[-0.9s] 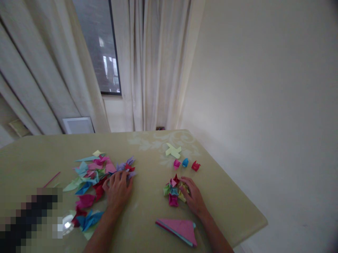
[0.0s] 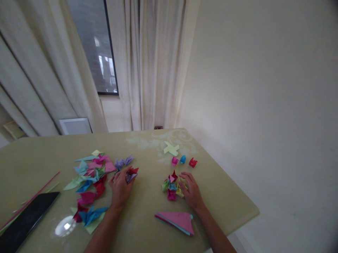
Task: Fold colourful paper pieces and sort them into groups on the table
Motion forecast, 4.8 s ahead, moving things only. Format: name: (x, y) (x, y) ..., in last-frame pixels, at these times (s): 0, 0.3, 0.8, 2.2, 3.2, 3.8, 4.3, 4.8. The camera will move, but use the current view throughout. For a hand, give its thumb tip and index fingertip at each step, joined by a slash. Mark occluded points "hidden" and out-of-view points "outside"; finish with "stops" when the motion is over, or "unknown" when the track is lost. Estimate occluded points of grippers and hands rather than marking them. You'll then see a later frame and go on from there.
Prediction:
small red origami flower: (133, 171) (134, 170) (169, 188) (186, 177) stops
purple paper crane: (130, 178) (127, 181) (126, 184) (159, 183) (167, 167) (169, 169) stops
small blue origami flower: (116, 173) (116, 173) (116, 173) (116, 173) (142, 173) (170, 185) (190, 188) (191, 189)
purple paper crane: (124, 162) (124, 162) (124, 162) (124, 162) (124, 162) (124, 162) (124, 162) (135, 164)
left hand: (131, 174)/(131, 167) (135, 173)/(125, 164) (162, 196)/(167, 189) (157, 200)/(164, 196) (138, 180)/(143, 178) (148, 187)/(155, 181) (130, 168)/(123, 158) (129, 166)/(130, 162)
right hand: (180, 181)/(178, 176) (182, 180)/(180, 176) (175, 192)/(172, 181) (163, 197)/(159, 188) (169, 165)/(167, 166) (176, 184)/(173, 183) (193, 189)/(190, 187) (190, 188)/(187, 187)

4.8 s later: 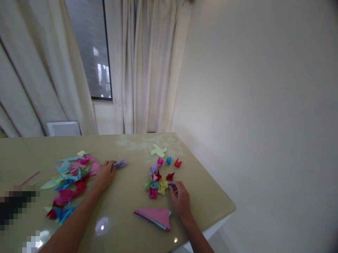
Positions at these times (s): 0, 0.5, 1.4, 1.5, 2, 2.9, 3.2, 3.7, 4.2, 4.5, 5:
purple paper crane: (120, 164) (127, 171) (147, 168) stops
pink folded paper triangle: (95, 169) (95, 169) (95, 169) (95, 169) (118, 174) (136, 196) (148, 208) (156, 214) (158, 217) (155, 218) (154, 213)
left hand: (115, 166)/(116, 163) (123, 177)/(125, 166) (124, 174)/(127, 167) (118, 175)/(117, 170) (113, 179)/(115, 173) (134, 188)/(139, 186) (145, 205)/(147, 200) (149, 213)/(152, 205) (150, 216)/(152, 211) (151, 222)/(151, 214) (150, 212)/(151, 208)
right hand: (172, 186)/(169, 185) (172, 186)/(170, 185) (173, 187)/(171, 185) (173, 187)/(171, 185) (173, 187)/(171, 185) (176, 189)/(174, 185) (145, 239)/(149, 215) (158, 222)/(157, 216) (158, 220)/(161, 221) (159, 220)/(157, 211) (158, 215)/(153, 206)

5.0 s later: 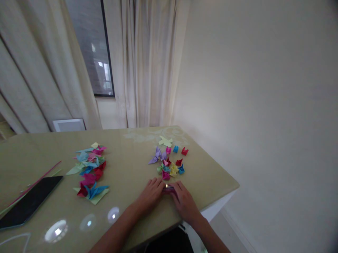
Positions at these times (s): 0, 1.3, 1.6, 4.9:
blue paper crane: (95, 191) (137, 157) (147, 164) (174, 152)
left hand: (164, 191)/(165, 188) (140, 160)/(138, 153) (149, 167)/(145, 158) (174, 183)/(180, 177)
right hand: (173, 192)/(167, 185) (183, 189)/(180, 187) (170, 174)/(166, 172) (174, 150)/(174, 152)

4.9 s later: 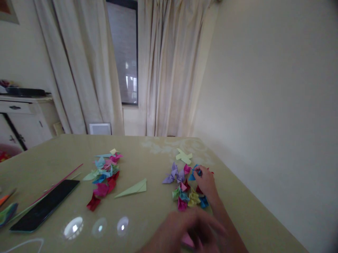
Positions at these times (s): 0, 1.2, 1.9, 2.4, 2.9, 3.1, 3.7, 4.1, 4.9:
light green folded paper triangle: (135, 188) (169, 192) (167, 194) (193, 229) (189, 236) (191, 238) stops
red origami piece: (111, 185) (111, 185) (111, 185) (121, 180) (132, 175) (143, 179) (187, 169) (178, 180) (171, 193)
magenta paper crane: (101, 190) (101, 190) (101, 190) (101, 190) (101, 190) (101, 190) (128, 191) (138, 191) (163, 202)
left hand: (197, 238)/(207, 227) (162, 190)/(166, 198) (159, 188)/(157, 199) (117, 182)/(110, 179) (133, 171)/(134, 174) (144, 175)/(147, 177) (134, 177)/(132, 170) (136, 182)/(138, 173) (164, 194)/(162, 193)
right hand: (194, 171)/(194, 172) (163, 196)/(162, 194) (170, 191)/(172, 189) (196, 224)/(199, 226) (196, 223)/(197, 217) (184, 213)/(182, 209) (191, 171)/(190, 172) (182, 179)/(180, 182) (164, 200)/(165, 201)

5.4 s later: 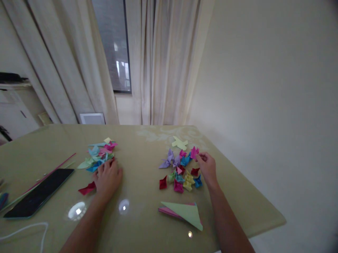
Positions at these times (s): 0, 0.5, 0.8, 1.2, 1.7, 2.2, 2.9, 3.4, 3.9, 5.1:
magenta paper crane: (194, 153) (195, 158) (193, 160) stops
red origami piece: (112, 162) (121, 161) (127, 163) (147, 165) (163, 178) (165, 172) (165, 175) stops
light blue paper crane: hidden hidden (119, 161) (116, 165) (116, 165) (121, 165) (160, 174) (199, 157) (202, 160) (200, 164)
blue paper crane: (95, 167) (95, 167) (95, 167) (95, 167) (95, 167) (95, 167) (95, 167) (105, 164) (114, 162) (165, 183)
light green paper crane: (86, 164) (86, 164) (86, 164) (86, 164) (86, 164) (86, 164) (86, 164) (86, 164) hidden (166, 172)
left hand: (119, 166)/(117, 162) (119, 165)/(116, 158) (121, 165)/(122, 159) (145, 168)/(147, 164) (159, 175)/(164, 180) (121, 167)/(123, 162) (161, 176)/(163, 169) (110, 162)/(105, 152) (115, 163)/(114, 162) (157, 184)/(164, 182)
right hand: (195, 153)/(196, 157) (194, 154)/(195, 156) (188, 156)/(188, 157) (175, 168)/(174, 163) (167, 179)/(167, 178) (171, 172)/(169, 173) (163, 183)/(163, 182) (204, 154)/(204, 158) (203, 155)/(205, 159) (167, 174)/(166, 159)

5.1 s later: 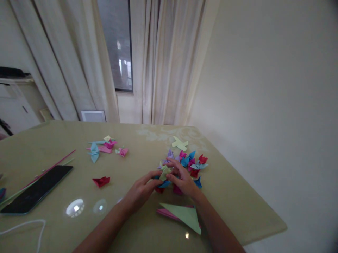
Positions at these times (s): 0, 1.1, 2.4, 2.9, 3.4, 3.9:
blue paper crane: (164, 184) (157, 181) (157, 180) (158, 179) (154, 179) (154, 179)
light green paper crane: (165, 172) (176, 159) (177, 163) (173, 164) (164, 176) (153, 167)
left hand: (156, 185)/(163, 183) (150, 181)/(161, 178) (151, 183)/(161, 181) (156, 182)/(163, 180) (160, 180)/(160, 179) (145, 169)/(147, 164)
right hand: (166, 175)/(166, 160) (176, 166)/(180, 160) (182, 167)/(182, 159) (179, 168)/(179, 165) (165, 176)/(164, 176) (167, 172)/(166, 169)

